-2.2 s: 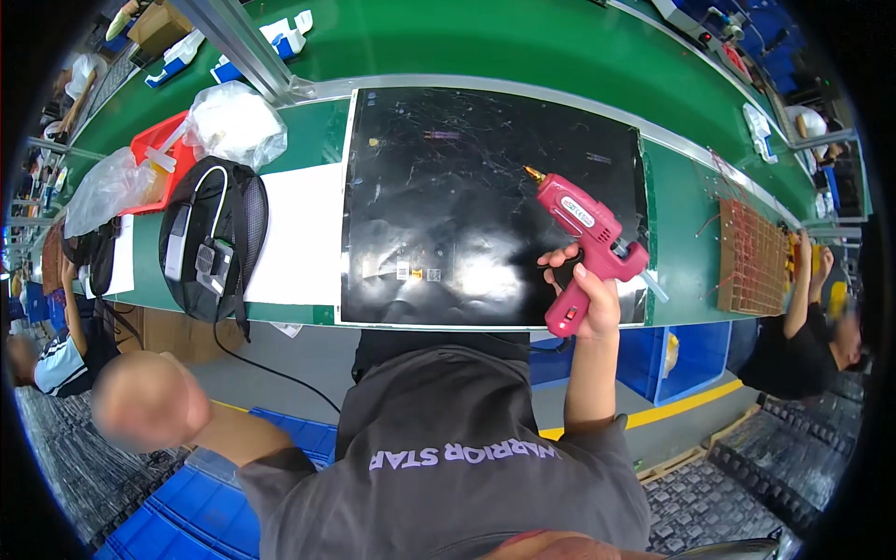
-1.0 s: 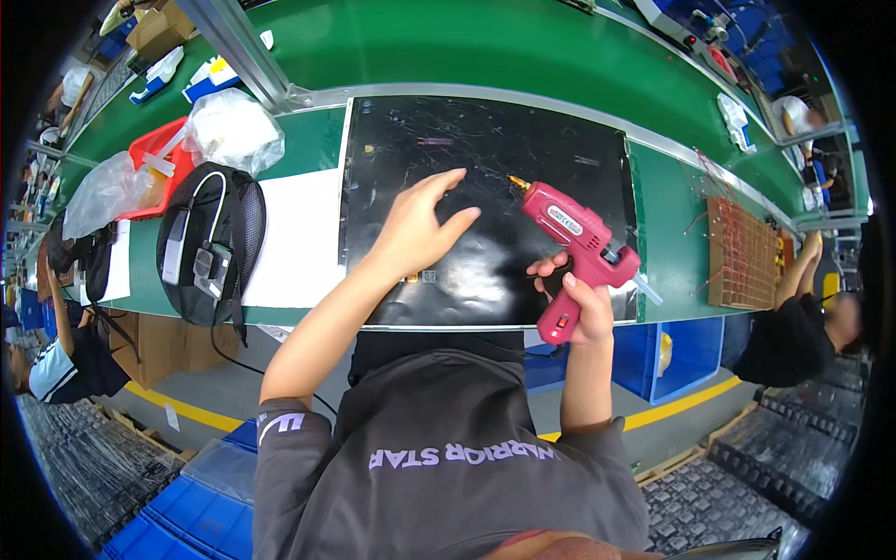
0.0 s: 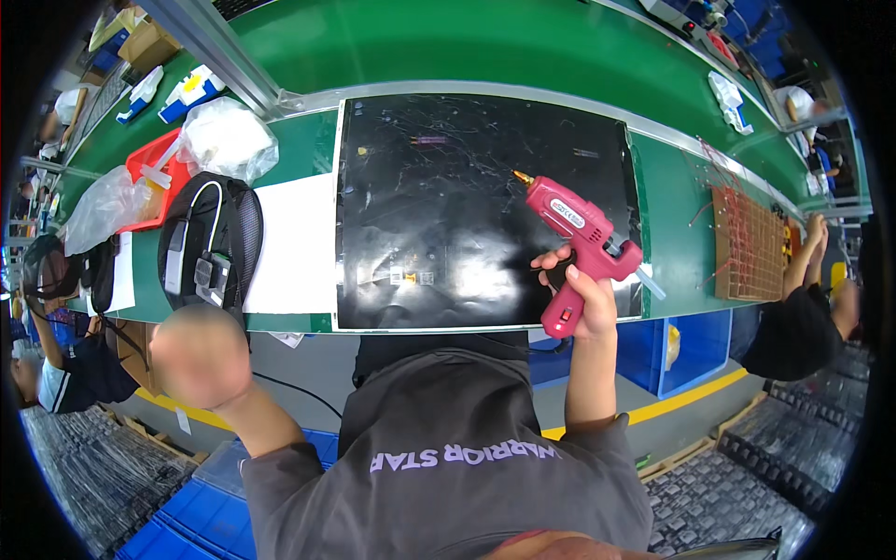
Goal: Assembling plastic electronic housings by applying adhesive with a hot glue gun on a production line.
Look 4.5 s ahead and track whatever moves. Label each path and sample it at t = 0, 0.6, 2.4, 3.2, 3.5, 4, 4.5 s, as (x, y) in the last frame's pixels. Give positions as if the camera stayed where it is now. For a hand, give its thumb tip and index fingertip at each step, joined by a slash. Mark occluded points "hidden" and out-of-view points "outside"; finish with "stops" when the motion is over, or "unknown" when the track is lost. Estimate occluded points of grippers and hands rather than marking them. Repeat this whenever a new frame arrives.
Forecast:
left hand: (154, 345)/(172, 349) (110, 382)/(113, 387) (96, 395)/(94, 400) (495, 224)/(494, 212) (421, 235)/(438, 234) (176, 506)/(170, 512) (321, 388)/(327, 387)
right hand: (569, 270)/(563, 251) (567, 266)/(565, 247) (569, 279)/(564, 258) (568, 289)/(559, 267) (569, 285)/(562, 262) (565, 282)/(559, 262) (571, 276)/(565, 255)

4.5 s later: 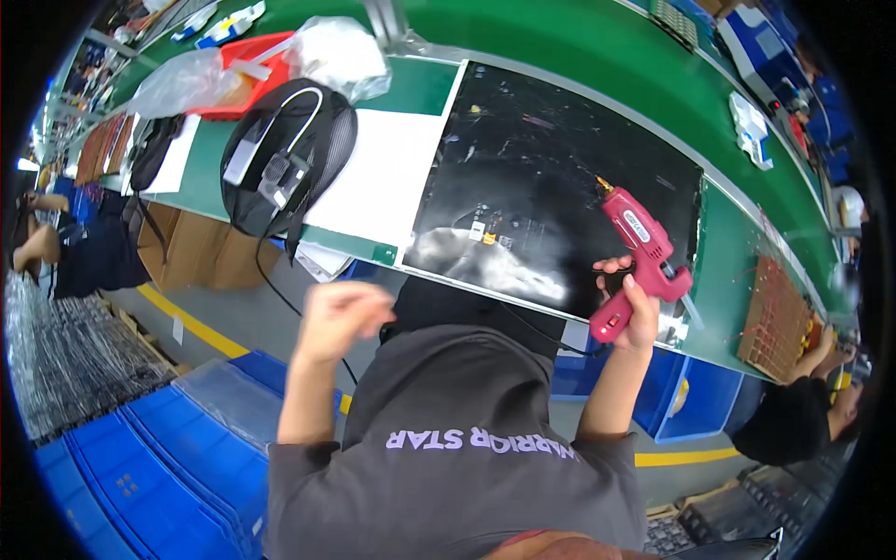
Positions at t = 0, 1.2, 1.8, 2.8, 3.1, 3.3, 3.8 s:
left hand: (362, 307)/(368, 309) (395, 260)/(401, 259) (384, 275)/(384, 260) (550, 210)/(553, 196) (526, 203)/(533, 206) (506, 205)/(513, 203) (432, 232)/(428, 223)

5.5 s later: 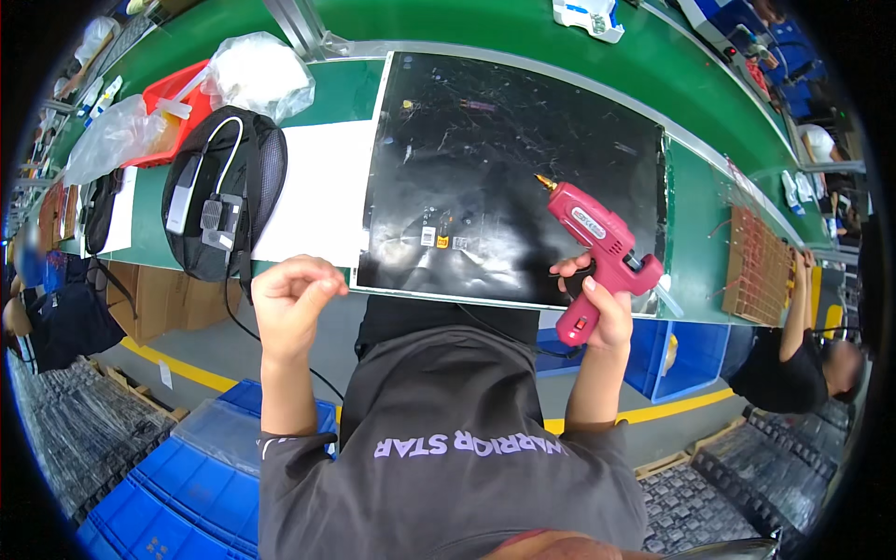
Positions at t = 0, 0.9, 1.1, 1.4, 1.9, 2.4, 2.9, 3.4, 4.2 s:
pink hot glue gun: (603, 246) (598, 242) (596, 243) (608, 245) (597, 240) (584, 230) (590, 233) (594, 231) (606, 228)
left hand: (332, 281)/(328, 278) (339, 261)/(349, 260) (359, 277)/(356, 257) (359, 275)/(355, 257) (369, 272)/(367, 247) (356, 273)/(352, 246) (364, 252)/(365, 237) (386, 253)/(388, 242) (389, 294)/(388, 293)
right hand: (586, 283)/(581, 259) (582, 281)/(579, 259) (582, 282)/(577, 258) (589, 285)/(585, 264) (576, 275)/(571, 260) (560, 266)/(559, 246) (565, 267)/(565, 247) (569, 268)/(568, 246) (592, 270)/(588, 245)

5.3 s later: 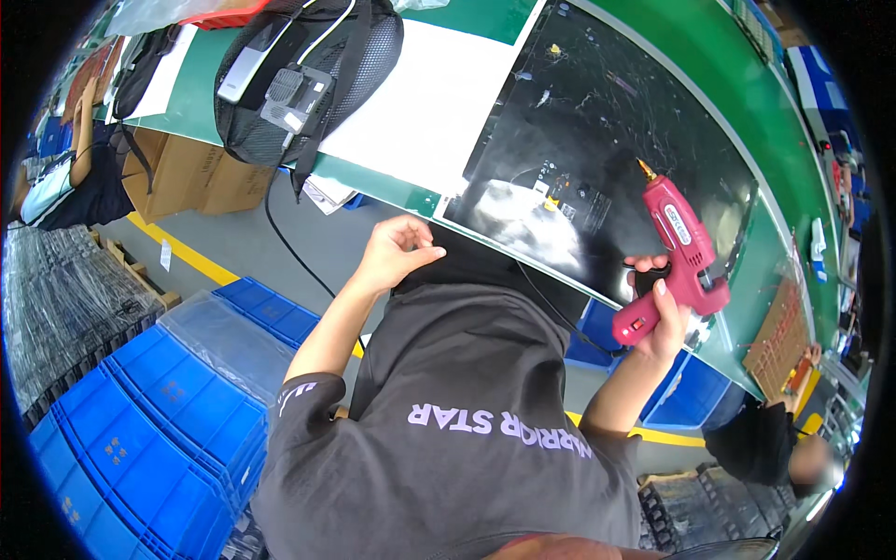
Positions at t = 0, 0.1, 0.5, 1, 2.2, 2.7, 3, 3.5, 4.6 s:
left hand: (440, 254)/(431, 241) (442, 257)/(434, 241) (441, 249)/(439, 231) (445, 262)/(445, 236) (432, 239)/(432, 228) (444, 241)/(441, 236) (443, 245)/(441, 237) (447, 240)/(442, 233) (416, 221)/(414, 208)

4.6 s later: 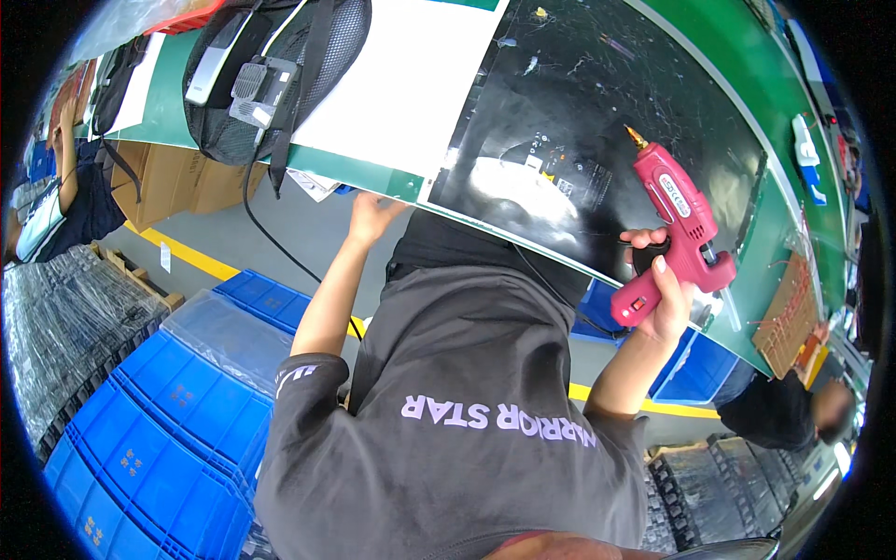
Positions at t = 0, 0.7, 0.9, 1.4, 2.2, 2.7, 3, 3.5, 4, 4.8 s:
pink hot glue gun: (683, 221) (681, 224) (681, 224) (680, 226) (674, 227) (667, 231) (651, 240) (687, 247) (713, 266) (710, 231)
white and blue plastic housing with yellow part and red wire: (808, 157) (808, 157) (808, 157) (808, 157) (808, 157) (808, 157) (821, 126) (824, 106) (714, 112) (628, 175)
left hand: (404, 201)/(401, 188) (388, 201)/(385, 187) (380, 197)/(385, 193) (371, 204)/(371, 200) (434, 304)/(469, 275) (744, 63)/(746, 57) (754, 90)/(761, 82) (735, 64)/(743, 54) (618, 130)/(635, 115) (566, 245)/(591, 214)

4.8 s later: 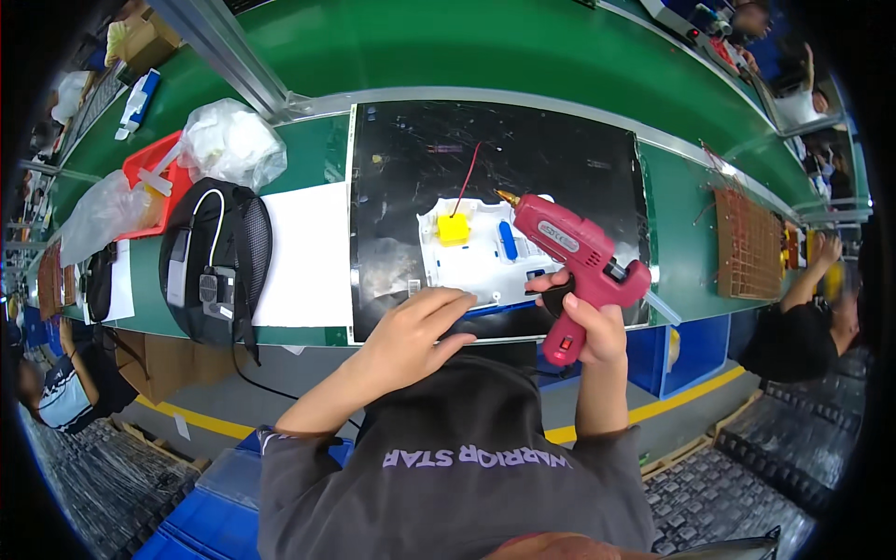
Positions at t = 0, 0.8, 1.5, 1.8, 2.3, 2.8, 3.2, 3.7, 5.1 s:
pink hot glue gun: (580, 253) (566, 247) (535, 268) (536, 269) (538, 270) (541, 271) (543, 271) (544, 268) (555, 271)
left hand: (465, 332)/(470, 301) (451, 207)/(449, 206) (455, 203)/(459, 205) (455, 204)/(458, 208) (458, 205)/(461, 206) (459, 204)/(461, 205) (455, 206)/(460, 207) (453, 200)/(462, 205) (458, 206)/(465, 214)
right hand: (568, 300)/(558, 273) (553, 292)/(546, 269) (528, 310)/(526, 299) (527, 308)/(528, 300) (528, 310)/(530, 301) (534, 312)/(535, 300) (533, 313)/(536, 302) (534, 310)/(537, 299) (543, 315)/(545, 301)

